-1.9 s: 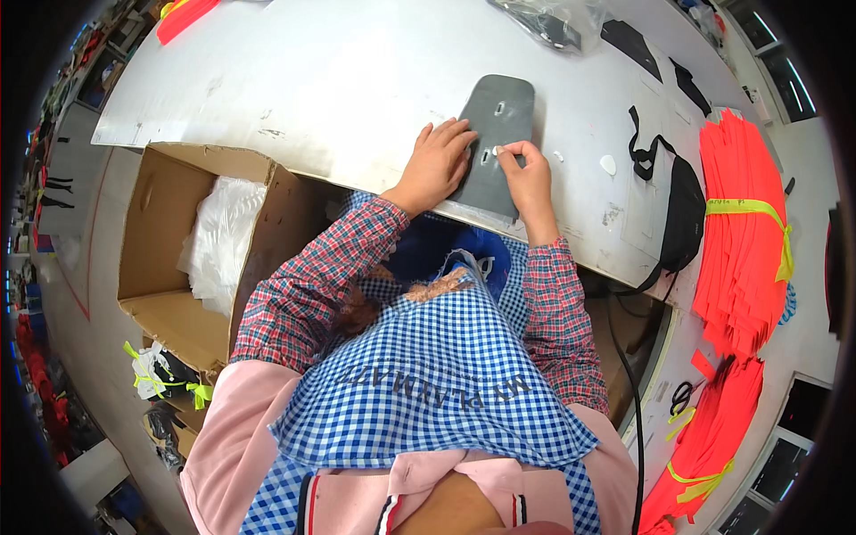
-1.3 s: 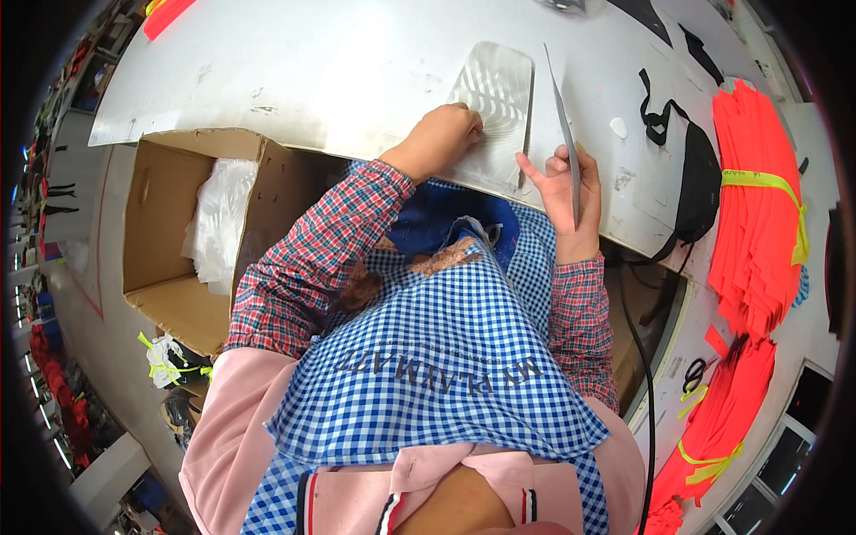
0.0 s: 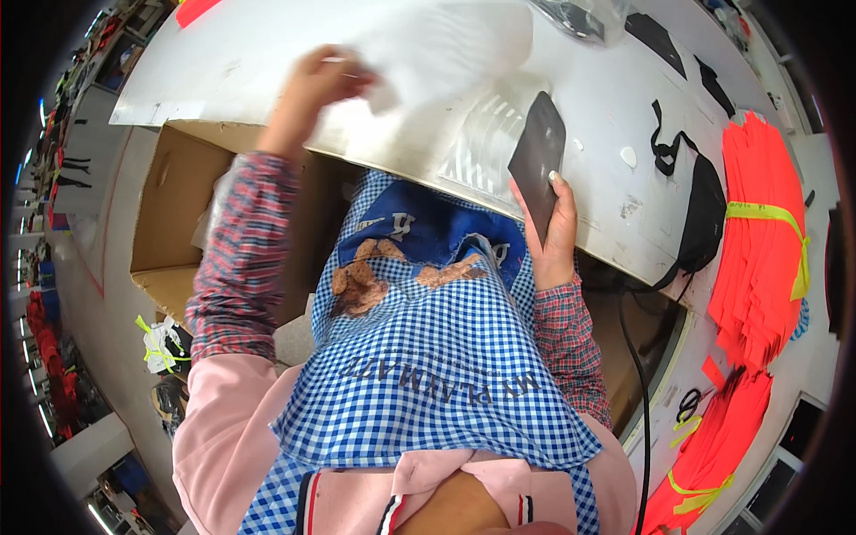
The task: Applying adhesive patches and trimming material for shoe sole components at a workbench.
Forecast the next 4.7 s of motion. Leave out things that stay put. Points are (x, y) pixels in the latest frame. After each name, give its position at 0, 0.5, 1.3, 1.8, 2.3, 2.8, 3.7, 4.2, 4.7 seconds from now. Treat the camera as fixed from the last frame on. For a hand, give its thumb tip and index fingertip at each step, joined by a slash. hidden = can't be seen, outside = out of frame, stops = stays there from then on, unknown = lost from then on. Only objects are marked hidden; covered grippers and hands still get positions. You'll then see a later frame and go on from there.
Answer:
dark gray template with two slots: (539, 160) (545, 158) (543, 159) (538, 163) (530, 164) (527, 164) (517, 141) (513, 135) (503, 135)
small white chalk piece: (552, 175) (556, 176) (555, 176) (552, 178) (546, 181) (543, 181) (531, 147) stops
translucent striped sheet: (441, 53) (170, 171) (241, 218) (241, 218) hidden hidden hidden hidden hidden
left hand: (347, 61)/(356, 65) (181, 208)/(181, 203) (366, 236)/(361, 224) (367, 219)/(363, 206) (94, 396)/(222, 454) (152, 492)/outside (451, 162)/(457, 126) (462, 187)/(471, 156) (460, 188)/(465, 157)
right hand: (557, 178)/(545, 170) (560, 175)/(543, 166) (557, 176)/(543, 167) (555, 177)/(541, 169) (550, 182)/(538, 177) (547, 182)/(537, 181) (532, 146)/(532, 151) (532, 147)/(538, 149) (535, 149)/(540, 151)

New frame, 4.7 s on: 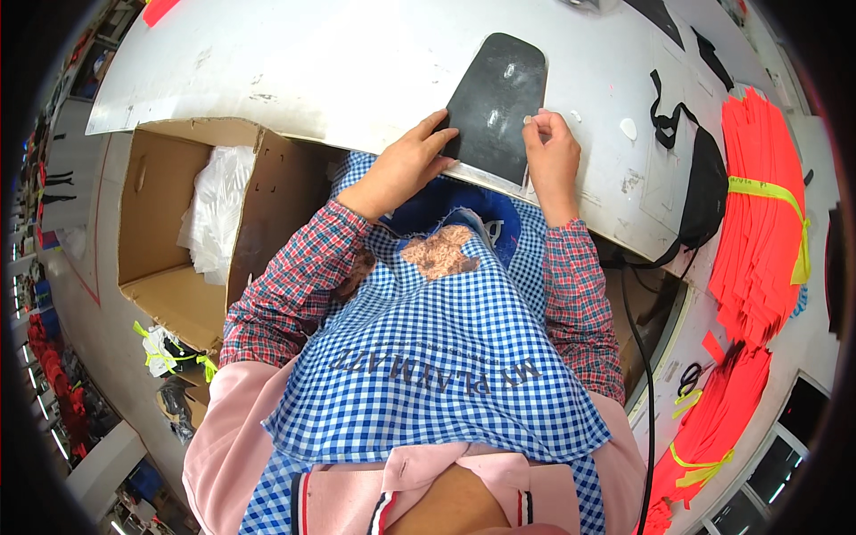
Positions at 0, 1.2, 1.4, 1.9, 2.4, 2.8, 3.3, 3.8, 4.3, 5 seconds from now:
small white chalk piece: (528, 119) (528, 119) (521, 112) (494, 116) (497, 117) (500, 117) (501, 114) (516, 69) (512, 70) (528, 90)
left hand: (450, 164)/(455, 132) (479, 119)/(485, 90) (478, 119)/(486, 91) unknown
right hand: (529, 121)/(534, 123) (529, 119)/(534, 116) (521, 114)/(523, 117) (496, 115)/(503, 118) (496, 119)/(502, 122) (499, 110)/(501, 111) (500, 116)/(507, 119) (515, 67)/(522, 75) (512, 65)/(523, 70) (529, 88)/(536, 93)

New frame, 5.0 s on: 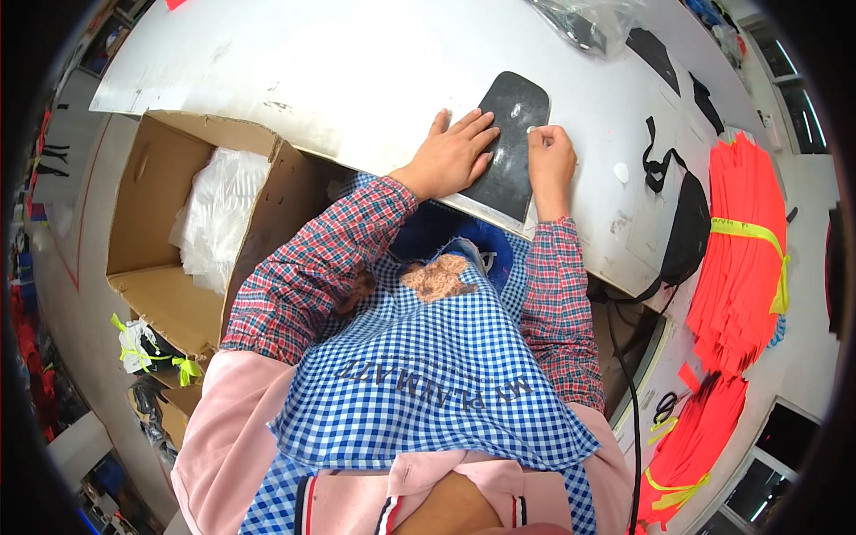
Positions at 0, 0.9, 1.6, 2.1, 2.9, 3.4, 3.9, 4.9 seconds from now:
dark gray template with two slots: (506, 143) (564, 153) (527, 175) (538, 179) (522, 179) (532, 177) (528, 179) (515, 148)
small white chalk piece: (531, 130) (585, 158) (567, 174) (552, 187) (541, 187) (546, 187) (546, 188) (537, 151)
translucent striped sheet: hidden (505, 145) (504, 149) (505, 142) (123, 121) (224, 203) (215, 223) hidden
left hand: (485, 155)/(494, 129) (482, 174)/(484, 151) (482, 158)/(484, 154) (489, 199)/(496, 174) (103, 186)/(107, 185) (239, 239)/(237, 235) (334, 401)/(351, 405) (433, 170)/(438, 147)
right hand: (532, 128)/(538, 133) (586, 159)/(580, 157) (547, 187)/(534, 184) (558, 190)/(539, 176) (546, 189)/(529, 179) (550, 186)/(530, 176) (550, 187)/(530, 175) (542, 156)/(536, 158)

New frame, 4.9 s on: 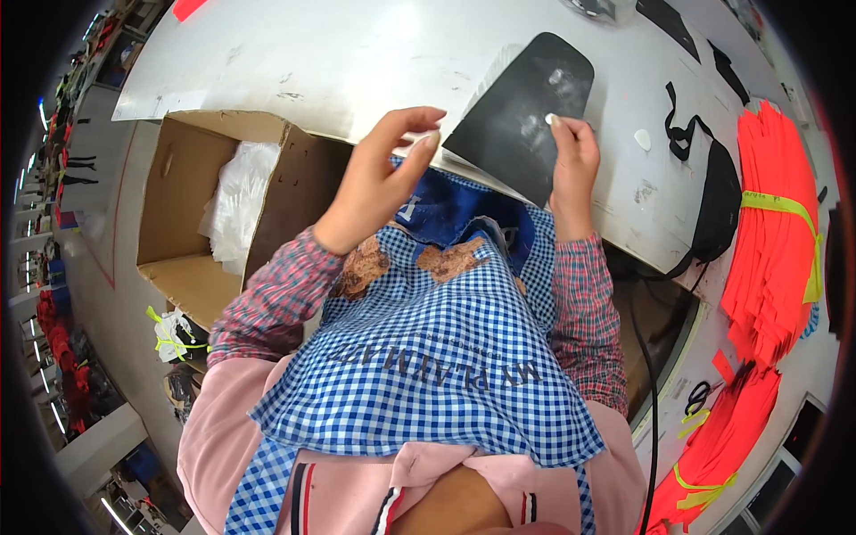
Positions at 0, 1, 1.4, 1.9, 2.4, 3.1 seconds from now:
small white chalk piece: (550, 119) (547, 123) (548, 123) (547, 122) (509, 127) (540, 126)
left hand: (435, 140)/(439, 118) (477, 175)/(483, 144) (474, 174)/(474, 134) (472, 178)/(473, 141) (487, 181)/(490, 141) (487, 149)/(470, 106)
right hand: (554, 123)/(550, 126) (546, 122)/(552, 125) (548, 124)/(552, 125) (548, 123)/(551, 124) (509, 130)/(515, 130) (538, 130)/(547, 129)

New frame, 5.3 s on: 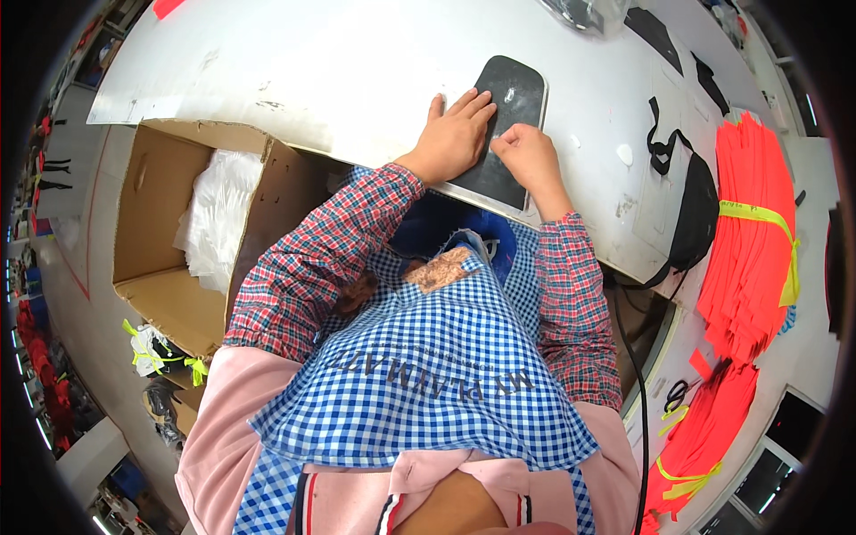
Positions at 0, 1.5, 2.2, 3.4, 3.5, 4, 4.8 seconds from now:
dark gray template with two slots: (506, 128) (504, 131) (505, 132) (504, 124) (504, 123) (574, 140) (525, 166)
small white chalk piece: (494, 139) (515, 94) (512, 93) (530, 109) (509, 119) (595, 144) (543, 172)
left hand: (480, 129)/(491, 106) (485, 131)/(493, 106) (484, 130)/(492, 105) (474, 128)/(491, 104) (474, 128)/(491, 102) (486, 178)/(487, 155) (479, 154)/(481, 149)
right hand: (496, 140)/(503, 144) (516, 93)/(520, 98) (511, 93)/(519, 97) (527, 111)/(529, 114) (514, 119)/(516, 122) (597, 146)/(589, 142) (548, 176)/(536, 171)

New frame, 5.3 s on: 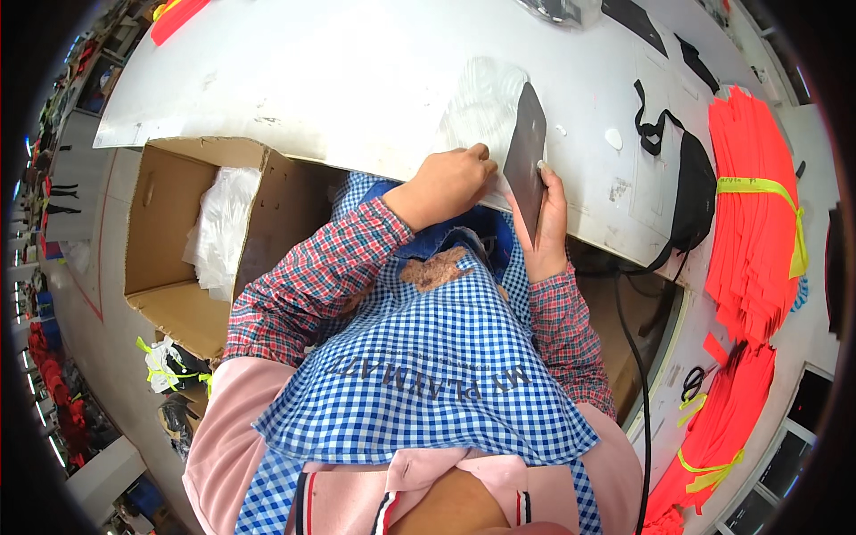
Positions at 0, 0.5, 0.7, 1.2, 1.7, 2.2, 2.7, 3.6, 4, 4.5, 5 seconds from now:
dark gray template with two slots: (527, 158) (521, 159) (527, 158) (532, 154) (529, 158) (530, 147) (535, 209) (521, 143) (500, 134) (497, 125) (493, 126)
small white chalk piece: (542, 165) (536, 165) (539, 166) (542, 166) (541, 167) (544, 167) (544, 161) (544, 151) (513, 132) (505, 128) (503, 127)
translucent striped sheet: (481, 118) (181, 86) (150, 194) (234, 219) (223, 232) hidden hidden hidden hidden hidden hidden
left hand: (481, 186)/(486, 167) (138, 155)/(149, 148) (119, 232)/(121, 228) (262, 256)/(258, 253) (366, 343)/(376, 326) (308, 383)/(446, 388) (472, 176)/(506, 153) (448, 168)/(459, 140) (431, 152)/(445, 118) (455, 178)/(454, 137) (453, 187)/(454, 143)
right hand: (546, 167)/(527, 157) (541, 167)/(526, 160) (543, 168)/(526, 160) (544, 165)/(529, 159) (543, 167)/(527, 160) (546, 165)/(526, 159) (535, 168)/(508, 164) (548, 151)/(544, 153) (515, 131)/(516, 136) (506, 128)/(510, 132) (504, 126)/(510, 129)

